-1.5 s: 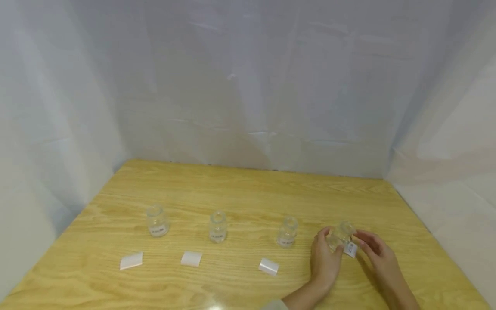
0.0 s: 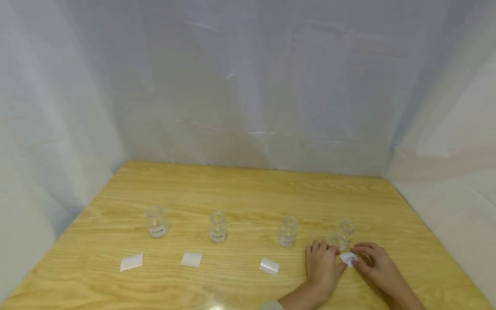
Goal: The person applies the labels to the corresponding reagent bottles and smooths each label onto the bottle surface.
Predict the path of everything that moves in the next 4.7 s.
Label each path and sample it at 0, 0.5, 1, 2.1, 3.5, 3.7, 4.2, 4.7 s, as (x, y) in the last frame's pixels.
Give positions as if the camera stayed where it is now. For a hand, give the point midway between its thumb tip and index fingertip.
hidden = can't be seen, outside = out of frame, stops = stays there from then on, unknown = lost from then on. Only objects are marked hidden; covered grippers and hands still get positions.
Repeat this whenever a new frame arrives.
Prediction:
white printed adhesive label: (349, 259) (346, 259) (344, 262) (341, 265) (316, 255) (315, 254) (314, 257) (316, 259)
left hand: (334, 257) (334, 258) (332, 259) (324, 260) (303, 251) (304, 251) stops
right hand: (341, 252) (339, 255) (337, 258) (334, 260) (311, 250) stops

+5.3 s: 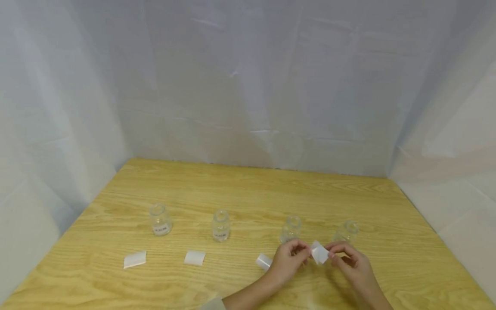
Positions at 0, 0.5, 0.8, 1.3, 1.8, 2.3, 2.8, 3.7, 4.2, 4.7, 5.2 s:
white printed adhesive label: (321, 253) (324, 251) (328, 248) (340, 240) (339, 241) (338, 242) (333, 247) (335, 247) (340, 250) (348, 250) (348, 249)
white label backing paper: (315, 252) (311, 252) (308, 248) (325, 271) (327, 277) stops
left hand: (303, 247) (296, 244) (293, 241) (307, 261) (305, 260) (313, 251) (327, 251) (322, 245) (323, 245) (333, 244) (331, 236)
right hand: (321, 250) (325, 249) (330, 247) (339, 240) (338, 240) (337, 241) (331, 247) (332, 242) (335, 244) (346, 246) (346, 244)

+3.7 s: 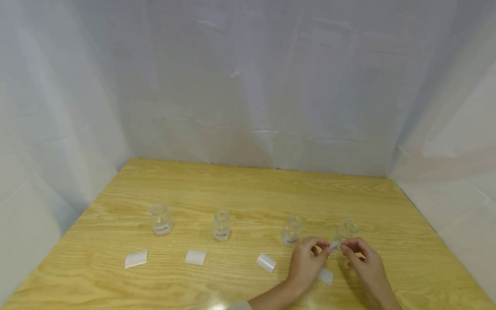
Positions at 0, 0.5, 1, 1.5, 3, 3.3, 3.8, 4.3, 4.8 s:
white printed adhesive label: (336, 246) (340, 249) (348, 250) stops
left hand: (322, 244) (324, 244) (333, 243) (331, 236) (331, 234) (331, 234) (330, 235) (335, 231) (334, 232)
right hand: (332, 241) (335, 244) (346, 245) (347, 244) (344, 241) stops

